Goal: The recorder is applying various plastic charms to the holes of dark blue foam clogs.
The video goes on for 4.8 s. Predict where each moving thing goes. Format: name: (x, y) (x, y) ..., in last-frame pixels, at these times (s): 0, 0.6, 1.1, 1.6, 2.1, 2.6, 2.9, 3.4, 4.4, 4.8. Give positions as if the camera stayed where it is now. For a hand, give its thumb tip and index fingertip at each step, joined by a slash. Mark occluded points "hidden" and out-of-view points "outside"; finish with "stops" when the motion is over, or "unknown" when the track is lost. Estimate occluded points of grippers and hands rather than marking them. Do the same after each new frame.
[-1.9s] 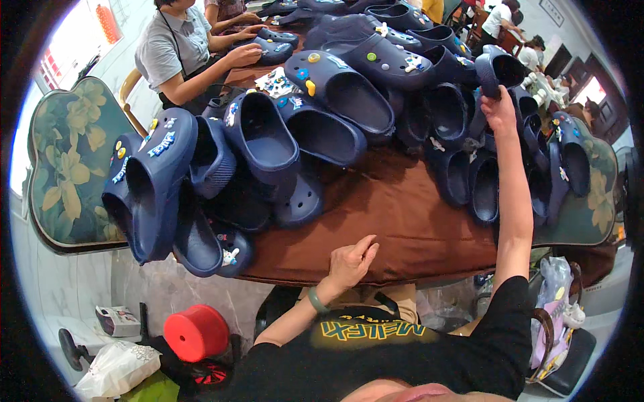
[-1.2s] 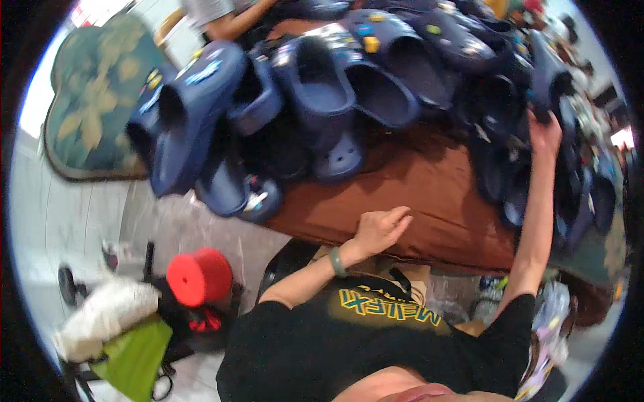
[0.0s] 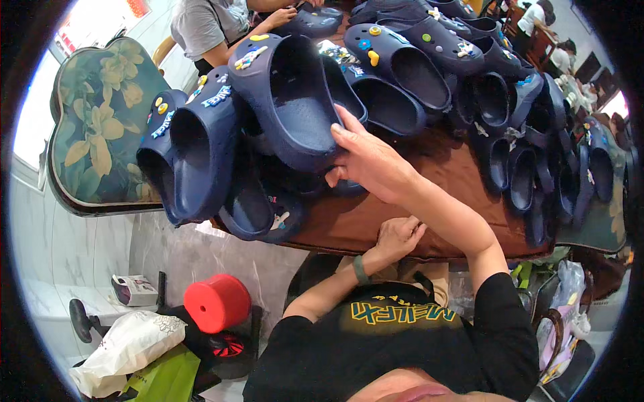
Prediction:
dark blue foam clog: hidden (547, 119) (547, 119) (547, 116) (542, 139) (423, 211) (436, 200) (418, 210) (422, 210) (419, 214)
white rabbit charm: hidden hidden hidden hidden (554, 115) (435, 184) (438, 181) (437, 189) (438, 190) (433, 191)
blue Alice lettering charm: hidden hidden hidden hidden hidden (465, 202) (460, 205) (455, 220) (460, 222) (456, 225)
left hand: (423, 228)/(419, 226) (409, 229)/(406, 227) (410, 224)/(410, 214) (408, 221)/(409, 211) (417, 224)/(417, 210) (385, 230)/(392, 205) (420, 214)/(415, 207) (440, 235)/(418, 227) (438, 239)/(416, 230) (436, 241)/(416, 232)
right hand: (335, 124)/(323, 108) (339, 163)/(327, 137) (492, 181)/(482, 173) (549, 123)/(564, 120) (521, 182)/(527, 176) (472, 234)/(477, 228) (470, 183)/(470, 167) (458, 194)/(456, 180) (449, 194)/(438, 181) (437, 192)/(430, 187)

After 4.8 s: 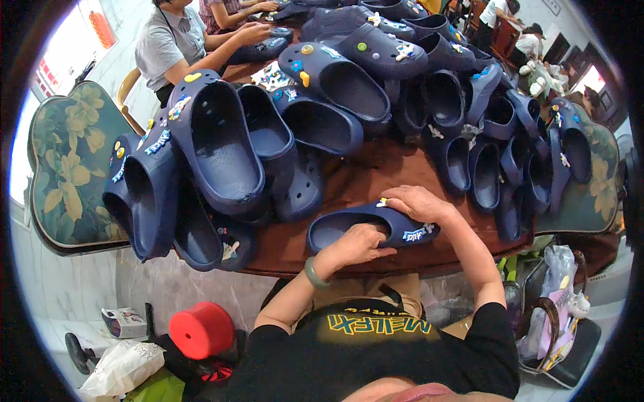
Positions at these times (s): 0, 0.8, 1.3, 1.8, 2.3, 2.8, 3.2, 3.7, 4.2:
white rabbit charm: (383, 203) (398, 184) (405, 180) stops
blue Alice lettering charm: (415, 234) (418, 242) (415, 233) (414, 230) (416, 225) (412, 224) (410, 222) (407, 216) (419, 183)
pink and white charm: hidden hidden (429, 223) (427, 195) (429, 191) (430, 186) (430, 186) (430, 186) hidden
right hand: (389, 204)/(384, 198) (399, 184)/(399, 184) (423, 239)/(413, 212) (428, 209)/(423, 200) (424, 187)/(419, 186) (411, 233)/(408, 207) (407, 229)/(410, 211) (403, 222)/(400, 204) (417, 187)/(419, 176)

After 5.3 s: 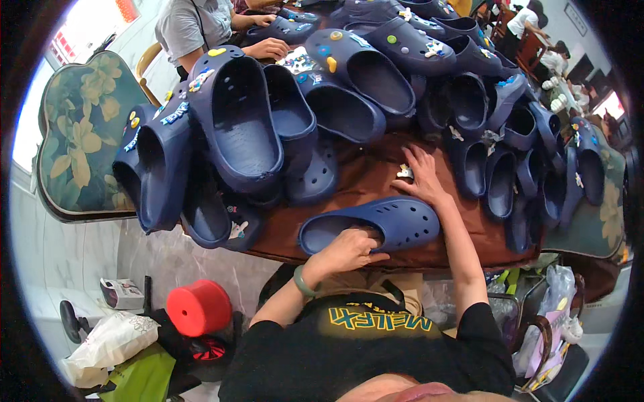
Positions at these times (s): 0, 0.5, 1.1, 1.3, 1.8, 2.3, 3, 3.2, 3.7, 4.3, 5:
dark blue foam clog: (370, 225) (370, 225) (376, 227) (385, 223) (386, 224) (383, 220) (380, 222) stops
white rabbit charm: (404, 172) (421, 166) (430, 183) stops
blue Alice lettering charm: hidden hidden (430, 166) (432, 170) (431, 171) (417, 175) (395, 208) (394, 211) (393, 210) (400, 204) (395, 207)
left hand: (387, 258)/(361, 252) (388, 257)/(360, 251) (391, 259)/(365, 247) (402, 251)/(372, 238) (400, 241)/(376, 245) (403, 243)/(376, 245) stops
right hand: (395, 186)/(406, 151) (414, 167)/(414, 155) (435, 181)/(432, 164) (444, 188)/(439, 170) (442, 173)/(444, 167) (426, 184)/(426, 176) (418, 215)/(407, 207) (418, 218)/(405, 211) (417, 220)/(405, 211) (414, 216)/(407, 204) (410, 217)/(406, 207)

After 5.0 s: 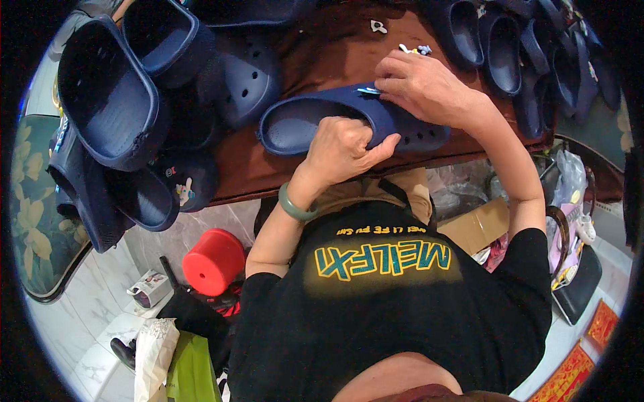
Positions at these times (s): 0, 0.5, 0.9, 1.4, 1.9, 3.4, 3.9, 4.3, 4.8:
dark blue foam clog: (353, 120) (351, 119) (354, 119) (358, 110) (360, 99) (359, 101) (357, 100) stops
white rabbit charm: (409, 50) (409, 50) (409, 50) (423, 47) (408, 99) (408, 109) (409, 107) (407, 108) (408, 103)
blue Alice lettering charm: (369, 91) (368, 101) (379, 94) (375, 79) (367, 69) stops
pink and white charm: (378, 26) (378, 26) (378, 26) (378, 26) (378, 26) (378, 26) (378, 26) (381, 31) (403, 56)
left hand: (395, 142)/(357, 150) (397, 144)/(361, 151) (394, 142)/(357, 150) (390, 116)/(362, 133) (380, 95)/(362, 122) (401, 118)/(361, 131) (404, 118)/(366, 125) stops
right hand: (394, 101)/(384, 89) (399, 117)/(392, 106) (406, 90)/(395, 83) (429, 58)/(429, 47) (408, 115)/(416, 98) (405, 113)/(415, 102) (403, 43)/(402, 38) (379, 32)/(376, 19) (405, 65)/(401, 53)

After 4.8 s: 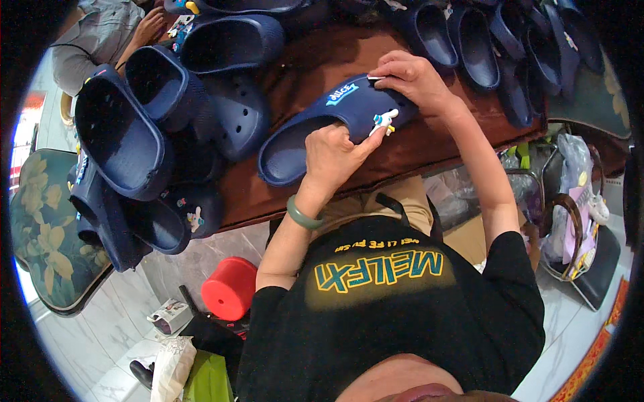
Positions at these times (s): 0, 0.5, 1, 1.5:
right hand: (379, 85)/(374, 74) (386, 103)/(380, 91) (386, 95)/(376, 90) (403, 74)/(392, 64)

